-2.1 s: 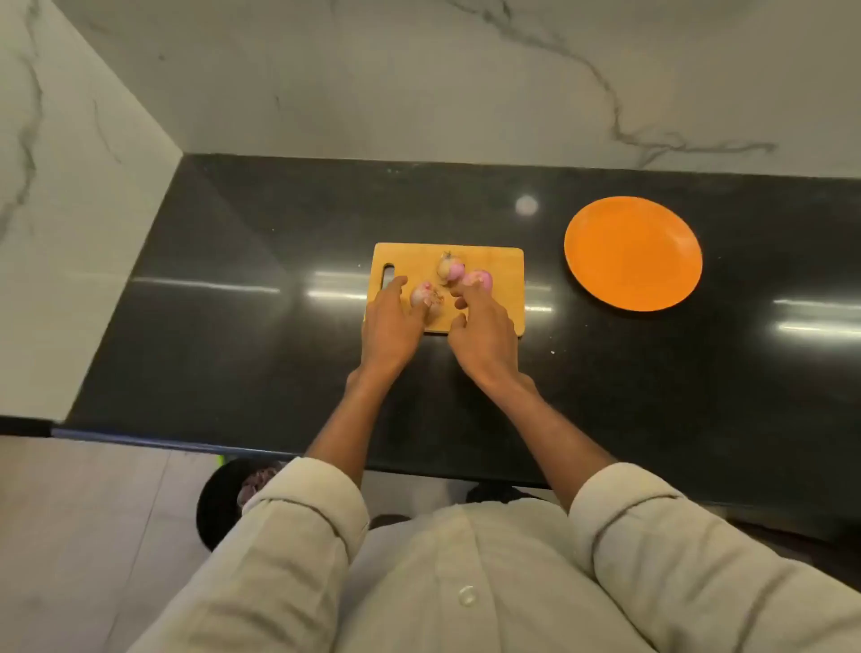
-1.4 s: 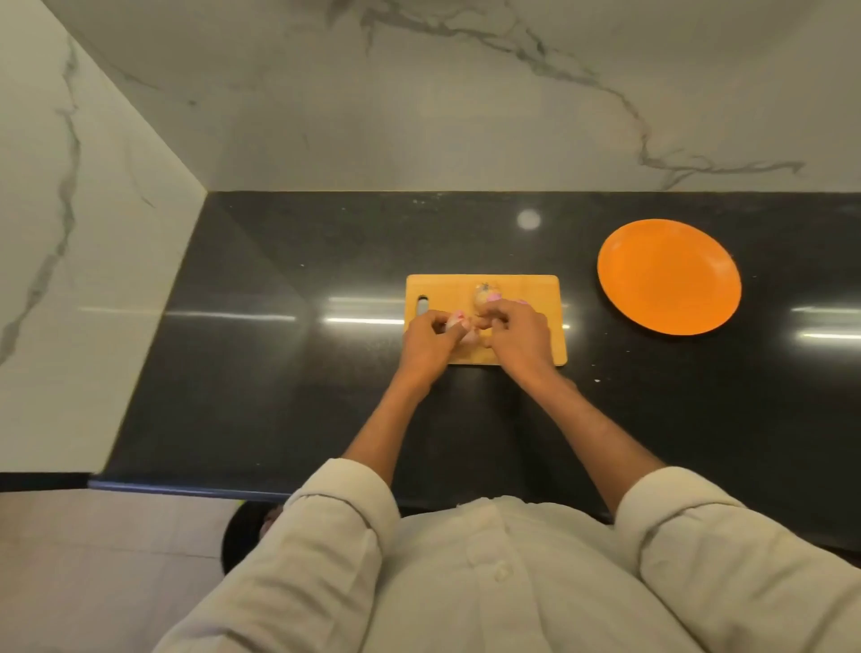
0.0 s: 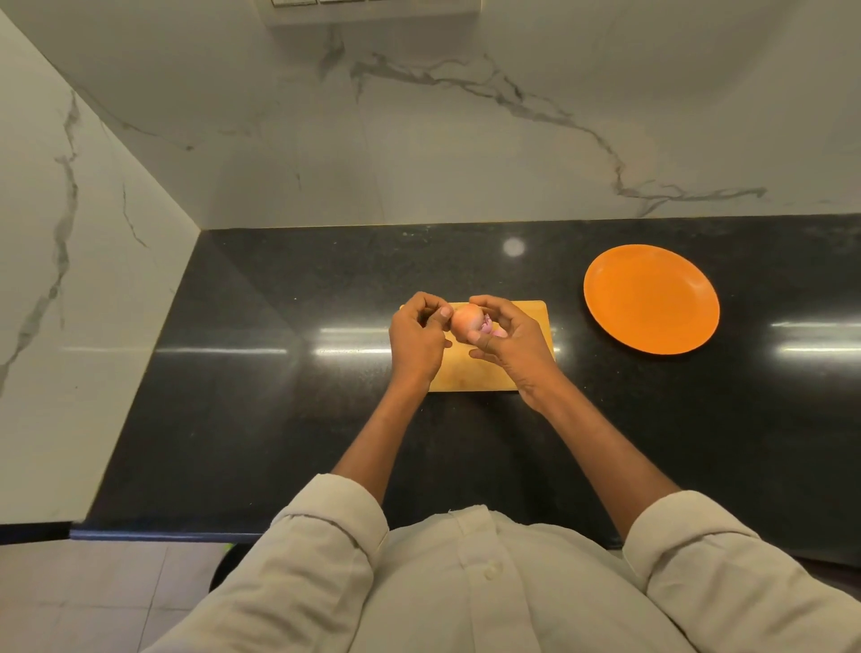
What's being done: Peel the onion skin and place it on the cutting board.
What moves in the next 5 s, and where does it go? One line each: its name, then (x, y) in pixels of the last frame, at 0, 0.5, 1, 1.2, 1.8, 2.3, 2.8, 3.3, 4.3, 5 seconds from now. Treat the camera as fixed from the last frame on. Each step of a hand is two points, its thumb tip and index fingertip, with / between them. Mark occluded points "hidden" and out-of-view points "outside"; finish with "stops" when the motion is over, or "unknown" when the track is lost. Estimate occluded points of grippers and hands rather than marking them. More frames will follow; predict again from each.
left hand: (441, 310)/(449, 312) (452, 315)/(456, 315) (451, 315)/(455, 316) (448, 311)/(451, 309) (453, 315)/(456, 314) (456, 316)/(455, 315) (444, 320)/(440, 324) (423, 341)/(423, 331) (458, 321)/(456, 315) (447, 317)/(458, 321)
right hand: (466, 333)/(473, 301) (465, 344)/(477, 307) (452, 346)/(474, 308) (452, 345)/(473, 307) (467, 345)/(483, 304) (466, 343)/(481, 301) (472, 335)/(480, 299) (473, 344)/(470, 312) (476, 328)/(471, 303) (472, 320)/(474, 306)

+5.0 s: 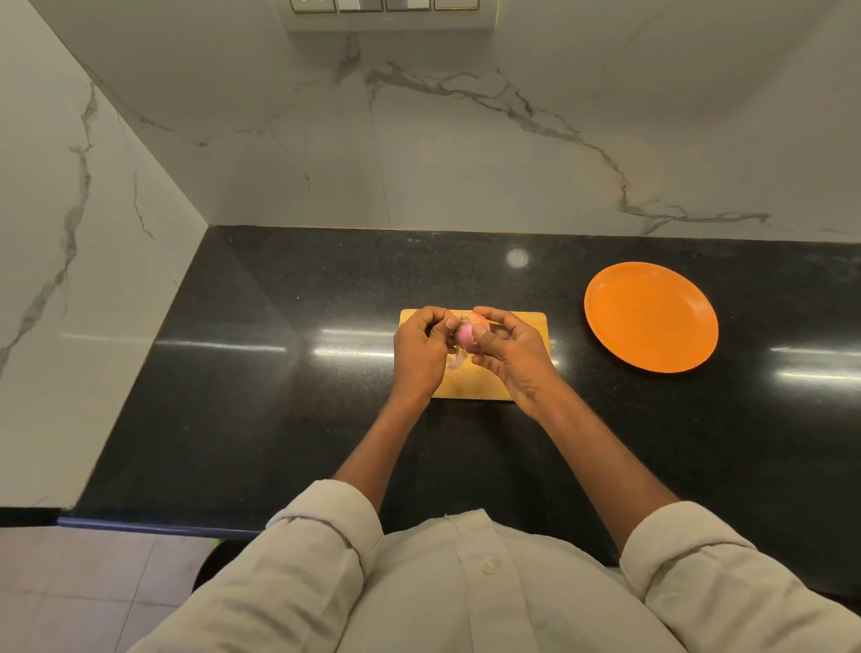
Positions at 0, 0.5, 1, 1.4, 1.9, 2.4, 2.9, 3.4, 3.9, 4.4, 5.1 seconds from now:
small red onion: (472, 331) (479, 326) (491, 327) (487, 328) (483, 321) (502, 317) (480, 336) (480, 333) (481, 327) (479, 328) (474, 337)
left hand: (447, 324)/(458, 328) (466, 326)/(461, 317) (477, 326)/(473, 324) (471, 324)/(468, 323) (466, 323)/(462, 325) (439, 331)/(437, 330) (441, 337)/(458, 327) (460, 327)/(461, 330) (463, 326)/(463, 326) (444, 319)/(450, 325) (441, 335)/(443, 337)
right hand: (472, 328)/(475, 314) (477, 331)/(486, 316) (484, 332)/(496, 319) (486, 331)/(492, 313) (483, 327)/(490, 307) (506, 321)/(500, 306) (491, 326)/(481, 313) (488, 323)/(485, 313) (480, 332)/(486, 312) (490, 326)/(488, 311) (484, 338)/(474, 329)

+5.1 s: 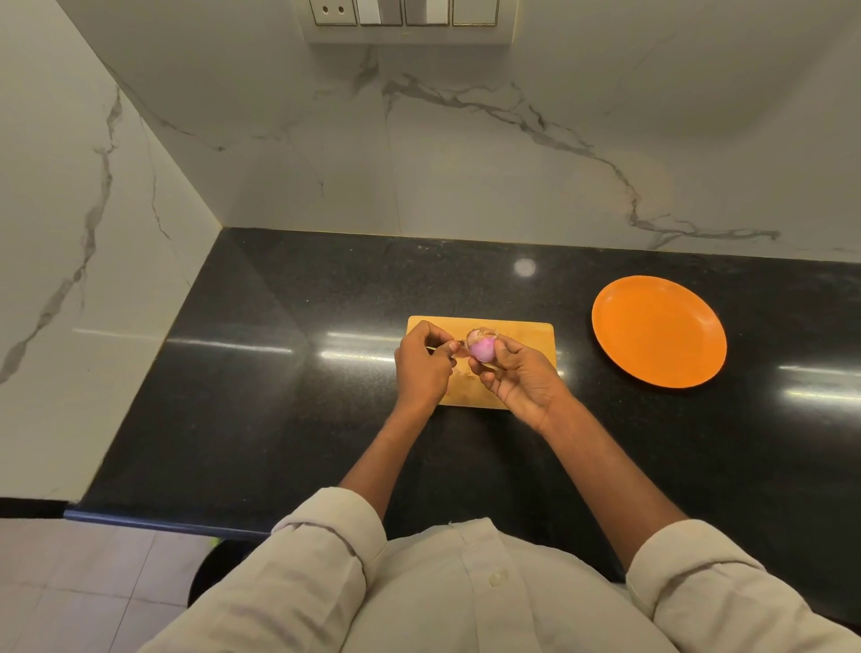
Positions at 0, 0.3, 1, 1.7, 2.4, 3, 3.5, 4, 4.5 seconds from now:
left hand: (448, 343)/(451, 345) (463, 329)/(463, 326) (471, 342)/(470, 339) (469, 337)/(467, 330) (470, 344)/(463, 346) (457, 336)/(456, 338) (466, 359)/(466, 358) (446, 358)/(446, 361) (469, 339)/(469, 334)

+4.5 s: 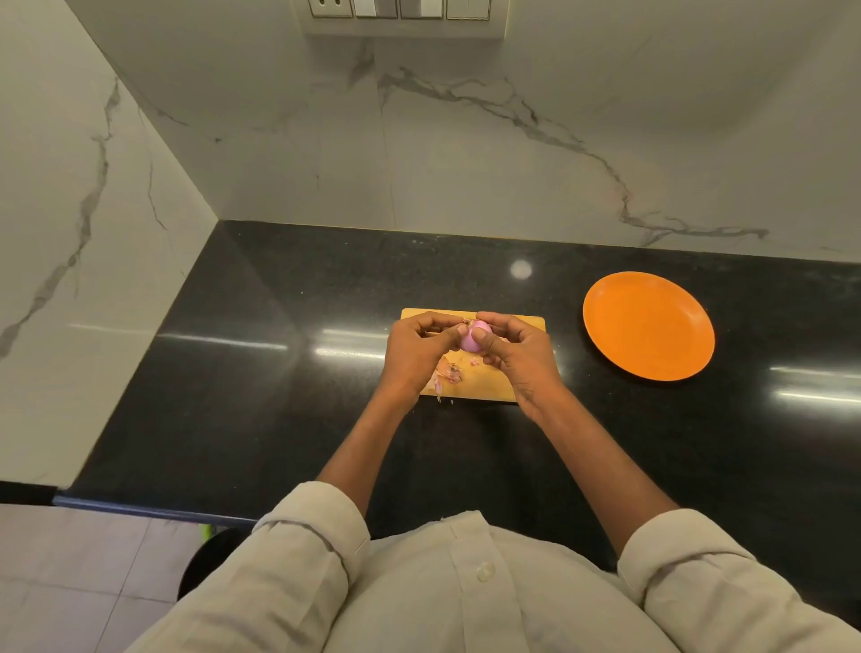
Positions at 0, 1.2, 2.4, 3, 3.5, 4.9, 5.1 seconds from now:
small red onion: (475, 335) (476, 326) (483, 328) (484, 319) stops
left hand: (460, 328)/(461, 324) (453, 321)/(454, 323) (469, 325)/(465, 329) (466, 316)/(466, 317) (465, 316)/(466, 315) (441, 312)/(459, 312) (447, 314)/(457, 316)
right hand: (474, 331)/(478, 319) (485, 324)/(485, 308) (488, 319)/(483, 308) (489, 315)/(490, 303) (491, 321)/(488, 307) stops

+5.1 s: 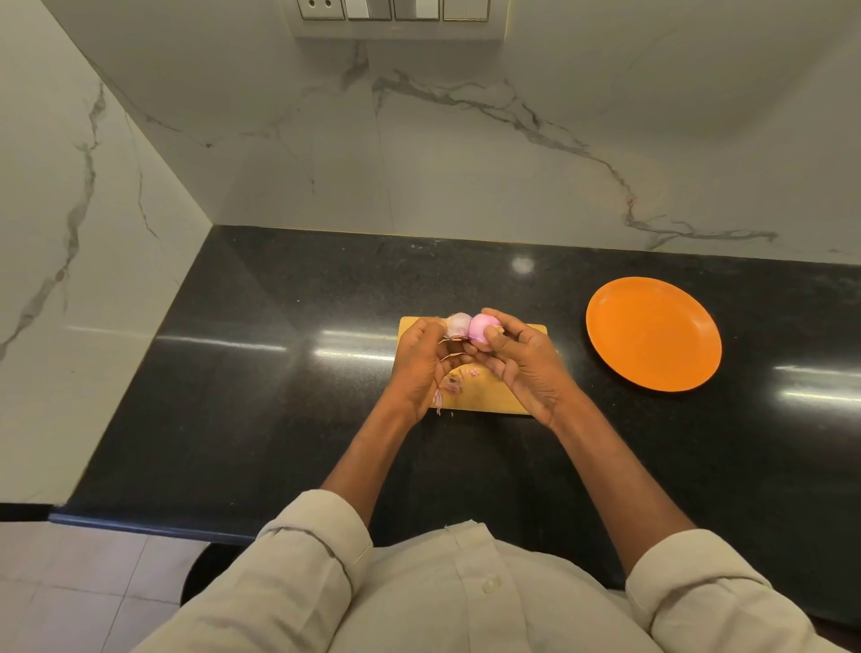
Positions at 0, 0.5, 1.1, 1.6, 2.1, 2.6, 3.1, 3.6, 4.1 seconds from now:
small red onion: (484, 330) (475, 351) (471, 350) (481, 349) (477, 346) (479, 345) (481, 347) (479, 351) (486, 353)
left hand: (447, 327)/(456, 329) (440, 351)/(430, 353) (438, 350)/(440, 349) (468, 345)/(465, 346) (449, 339)/(448, 343) (444, 342)/(447, 347) (438, 351)/(434, 352) (445, 351)/(442, 348) (468, 350)/(469, 349)
right hand: (486, 333)/(483, 318) (481, 345)/(474, 345) (474, 346)/(473, 342) (480, 337)/(477, 343) (481, 336)/(476, 340) (484, 334)/(481, 340) (491, 352)/(472, 350) (483, 341)/(476, 345) (481, 335)/(478, 345)

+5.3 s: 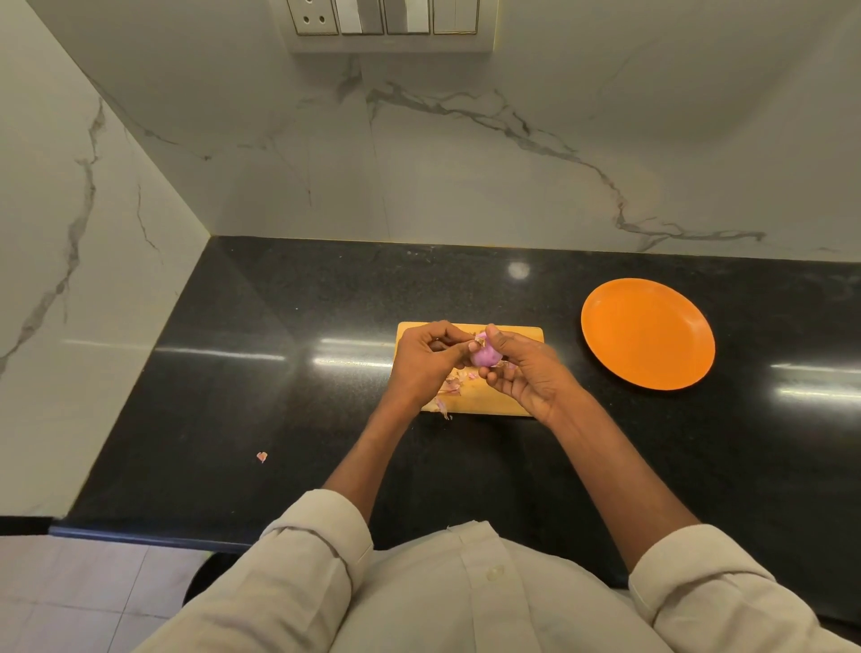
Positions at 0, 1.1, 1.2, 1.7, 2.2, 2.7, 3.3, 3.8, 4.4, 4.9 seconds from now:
left hand: (474, 346)/(471, 344) (478, 342)/(472, 342) (480, 341)/(469, 341) (462, 339)/(462, 330) (455, 343)/(458, 333) (457, 337)/(460, 333) (466, 337)/(464, 338) (453, 324)/(453, 324) (471, 351)/(465, 333) (451, 359)/(454, 337)

